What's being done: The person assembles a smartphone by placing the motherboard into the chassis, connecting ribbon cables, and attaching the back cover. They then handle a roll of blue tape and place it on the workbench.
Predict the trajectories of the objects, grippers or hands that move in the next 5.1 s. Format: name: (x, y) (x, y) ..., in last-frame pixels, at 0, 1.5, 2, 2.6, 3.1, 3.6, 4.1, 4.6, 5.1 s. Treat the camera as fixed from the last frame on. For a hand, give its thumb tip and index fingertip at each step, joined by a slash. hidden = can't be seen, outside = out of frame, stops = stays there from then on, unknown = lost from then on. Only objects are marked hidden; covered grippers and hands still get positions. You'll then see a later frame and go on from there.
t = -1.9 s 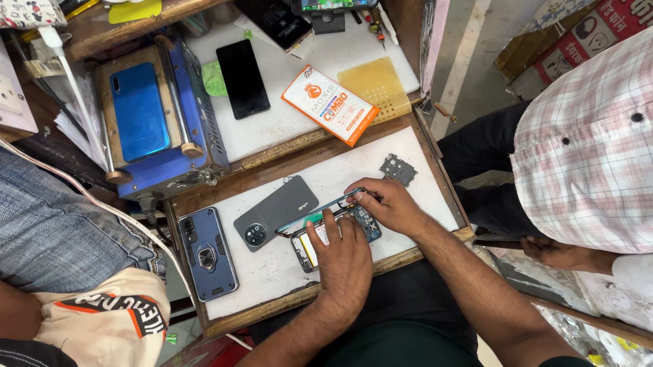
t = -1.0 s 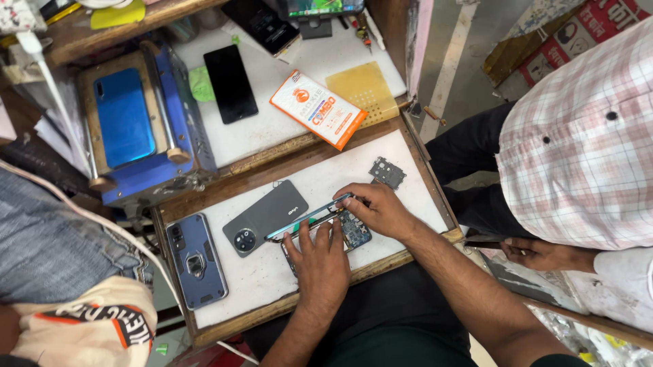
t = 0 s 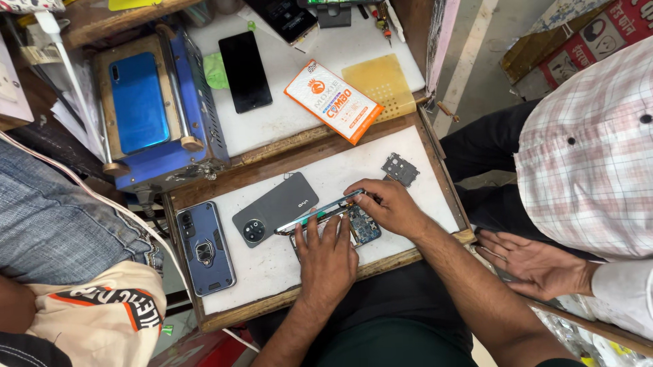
hollow phone mid-frame: (319, 211) (336, 224) (335, 225) (337, 225) (342, 220) (343, 228) (345, 234) stops
left hand: (350, 246)/(344, 218) (351, 249)/(348, 226) (350, 240)/(348, 223) (350, 236)/(350, 220) (356, 237)/(352, 217) (307, 259)/(300, 257) (329, 272)/(314, 225) stops
right hand: (355, 198)/(348, 193) (356, 214)/(342, 194) (349, 203)/(339, 191) (349, 203)/(341, 188) (353, 198)/(345, 184) (386, 237)/(361, 201) (382, 248)/(358, 202) (381, 249)/(361, 207) (388, 234)/(374, 199)

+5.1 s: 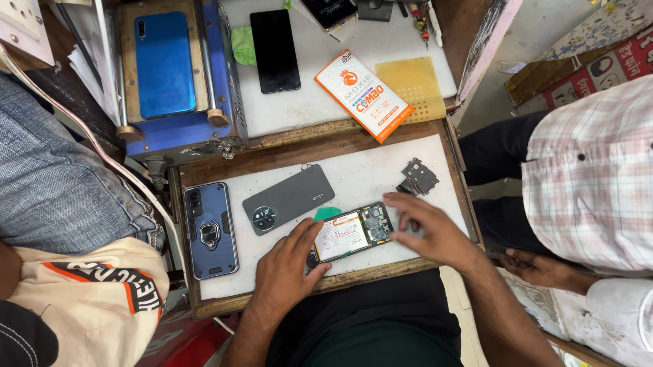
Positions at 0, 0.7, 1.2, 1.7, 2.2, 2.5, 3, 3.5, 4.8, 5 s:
hollow phone mid-frame: (349, 233) (341, 209) (343, 210) (344, 210) (345, 211) (346, 211) (345, 212) (347, 215) (351, 233) (352, 231)
black motherboard cover plate: (417, 177) (417, 179) (380, 224) (373, 223) (373, 227) (374, 223) stops
left hand: (329, 269)/(316, 221) (312, 230)/(307, 209) (315, 232)/(311, 211) (314, 233)/(311, 212) (316, 232)/(312, 213) (317, 232)/(313, 213) (318, 233)/(312, 214) (318, 233)/(313, 215) (329, 269)/(324, 226) (330, 264)/(325, 222)
right hand: (394, 238)/(385, 202) (411, 196)/(417, 159) (392, 225)/(384, 202) (383, 228)/(384, 201) (374, 247)/(379, 207) (374, 241)/(382, 205) (373, 232)/(381, 199) (373, 235)/(379, 204) (387, 227)/(381, 206) (385, 231)/(381, 206)

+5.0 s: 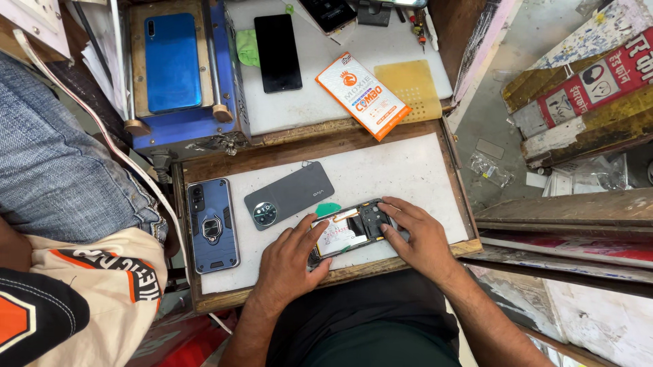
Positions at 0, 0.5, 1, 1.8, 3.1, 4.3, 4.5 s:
opened smartphone body with battery: (351, 229) (350, 229) (355, 225) (356, 222) (354, 224) (369, 228) (370, 230)
hollow phone mid-frame: (351, 229) (350, 229) (355, 225) (356, 222) (353, 224) (368, 228) (370, 229)
black motherboard cover plate: (373, 219) (372, 219) (373, 218) hidden (355, 218) hidden hidden
left hand: (329, 262)/(324, 220) (327, 260)/(321, 216) (369, 251)/(351, 206) (363, 246)/(355, 205) (345, 211)/(343, 214) (363, 227)/(356, 224) (369, 229)/(361, 226)
right hand: (384, 229)/(379, 205) (373, 240)/(380, 198) (375, 242)/(379, 200) (364, 218)/(353, 187) (370, 215)/(356, 210) (378, 226)/(370, 217) (380, 226)/(372, 221)

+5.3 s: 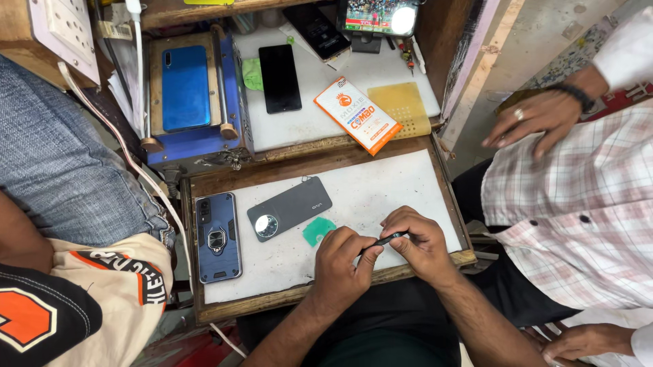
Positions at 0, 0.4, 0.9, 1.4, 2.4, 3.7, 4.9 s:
opened smartphone body with battery: (382, 242) (367, 229) (361, 229) (360, 223) (373, 238) (361, 252) (365, 244)
hollow phone mid-frame: (382, 242) (367, 229) (361, 229) (360, 223) (373, 238) (361, 252) (365, 244)
black motherboard cover plate: hidden (375, 220) (370, 218) (367, 208) hidden hidden hidden
left hand: (382, 247)/(373, 244) (365, 227)/(361, 224) (357, 221)/(354, 220) (355, 213)/(355, 205) (369, 247)/(360, 228) (361, 269)/(342, 270) (375, 256)/(358, 248)
right hand: (387, 242)/(383, 237) (388, 212)/(378, 210) (385, 211)/(377, 210) (376, 211)/(373, 199) (385, 233)/(384, 226) (371, 242)/(362, 244) (364, 245)/(368, 239)

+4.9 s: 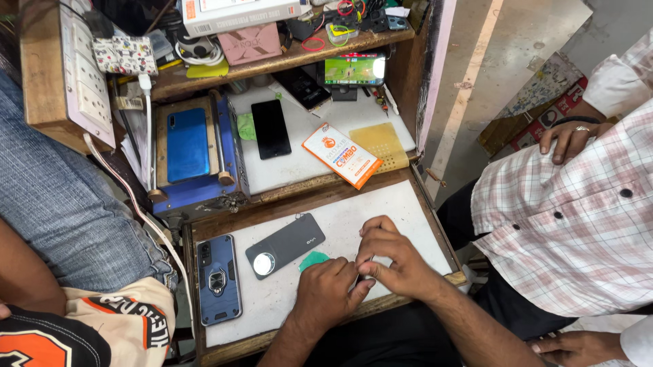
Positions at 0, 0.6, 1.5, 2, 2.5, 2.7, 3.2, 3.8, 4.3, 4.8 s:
opened smartphone body with battery: (359, 273) (375, 260) (382, 248) (346, 272) (346, 271) (350, 267) (369, 243) (378, 229) (379, 239) (389, 235)
hollow phone mid-frame: (359, 273) (375, 260) (382, 248) (346, 272) (346, 271) (350, 267) (369, 243) (378, 229) (379, 239) (389, 235)
black motherboard cover plate: hidden hidden hidden hidden (345, 267) (347, 263) (364, 221) (377, 201) (375, 209) hidden
gray phone back cover: (285, 246) (285, 246) (285, 246) (285, 246) (285, 246) (285, 246) (285, 246) (286, 245) (287, 264) (283, 271)
left hand: (370, 285)/(354, 279) (374, 281)/(360, 283) (369, 283)/(354, 291) (346, 287)/(336, 276) (340, 290)/(326, 289) (341, 279)/(328, 290) (368, 268)/(352, 264) (274, 261)/(275, 251) (296, 277)/(289, 263) (328, 270)/(326, 263)
right hand: (357, 274)/(361, 269) (373, 256)/(379, 246) (399, 213)/(396, 218) (358, 271)/(357, 261) (362, 253)/(359, 253) (362, 246)/(357, 256) (377, 219)/(369, 235) (394, 211)/(371, 213) (383, 223)/(370, 204) (405, 208)/(362, 206)

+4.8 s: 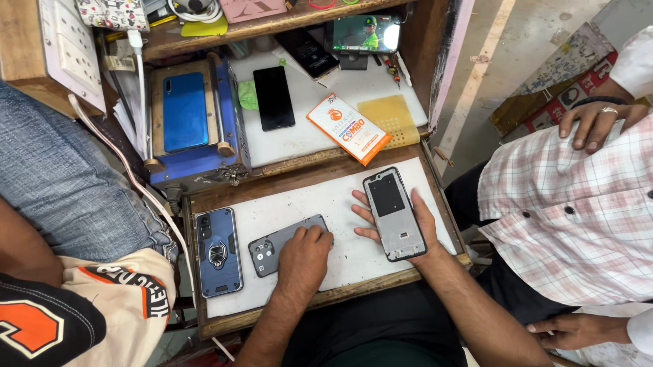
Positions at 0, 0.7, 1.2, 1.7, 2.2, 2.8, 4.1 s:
opened smartphone body with battery: (394, 214) (383, 239) (373, 238) (376, 239) (373, 239) (381, 230) (379, 240)
hollow phone mid-frame: (394, 214) (383, 239) (373, 238) (376, 239) (373, 239) (381, 230) (379, 240)
small SIM card tray: hidden (338, 225) (357, 216) (356, 211) hidden hidden (365, 217)
left hand: (330, 246)/(328, 240) (338, 225)/(338, 217) (351, 214)/(349, 206) (354, 220)/(352, 214) (355, 218)/(356, 211) (378, 225)/(374, 203) (372, 219)/(372, 219)
right hand: (412, 187)/(367, 184) (378, 207)/(366, 191) (381, 208)/(367, 198) (380, 208)/(366, 206) (374, 211)/(363, 199) (386, 201)/(373, 196) (381, 207)/(371, 191)

